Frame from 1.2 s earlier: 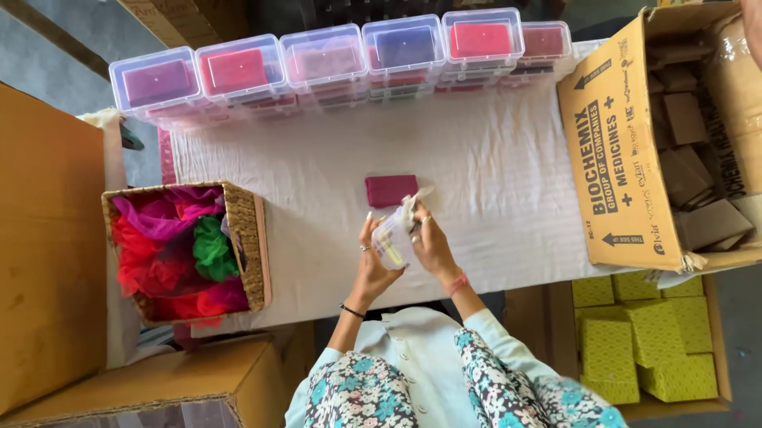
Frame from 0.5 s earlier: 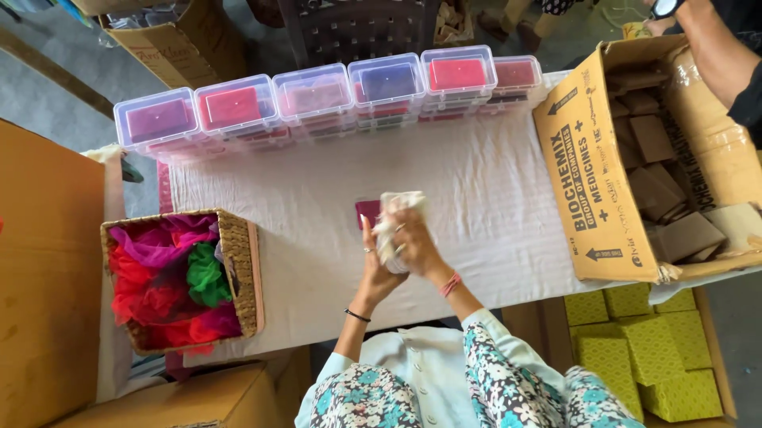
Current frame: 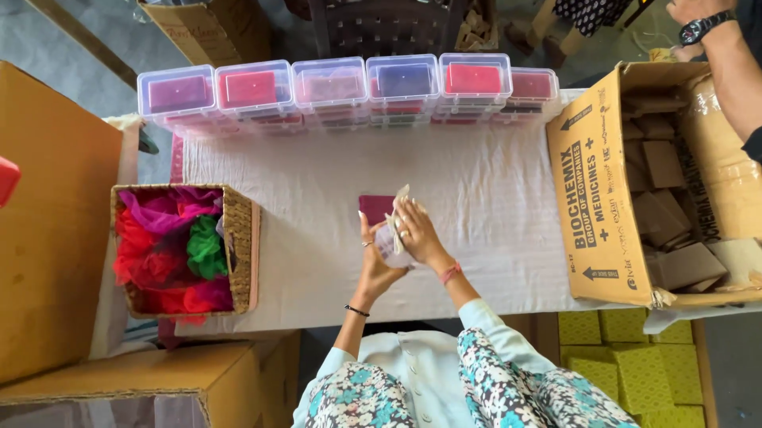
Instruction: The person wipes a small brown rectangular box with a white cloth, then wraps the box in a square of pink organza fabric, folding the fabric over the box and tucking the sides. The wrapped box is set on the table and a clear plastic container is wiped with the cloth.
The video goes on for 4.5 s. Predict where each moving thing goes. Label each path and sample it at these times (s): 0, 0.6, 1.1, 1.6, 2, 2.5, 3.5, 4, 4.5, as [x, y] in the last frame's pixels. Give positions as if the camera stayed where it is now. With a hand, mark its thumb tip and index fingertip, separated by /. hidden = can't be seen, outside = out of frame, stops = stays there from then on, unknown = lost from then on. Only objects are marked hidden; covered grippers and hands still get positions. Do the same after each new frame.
clear plastic container with hinged lid: [392, 244] [365, 236] [396, 223] [387, 238] [391, 230] [386, 221] [378, 217] [398, 222] [381, 226]
white cloth: [401, 212] [386, 214] [368, 208] [408, 222] [413, 214] [414, 203] [400, 202] [424, 221] [441, 206]
left hand: [414, 269]/[360, 218] [391, 255]/[338, 216] [396, 258]/[342, 212] [399, 264]/[352, 209] [400, 245]/[358, 224] [385, 234]/[358, 229] [364, 230]/[395, 222] [377, 234]/[393, 231] [380, 242]/[345, 234]
right hand: [400, 233]/[391, 216] [385, 247]/[375, 219] [373, 242]/[363, 215] [405, 213]/[402, 219] [420, 227]/[430, 212] [404, 231]/[405, 206] [389, 242]/[395, 211] [437, 202]/[428, 203] [447, 209]/[453, 192]

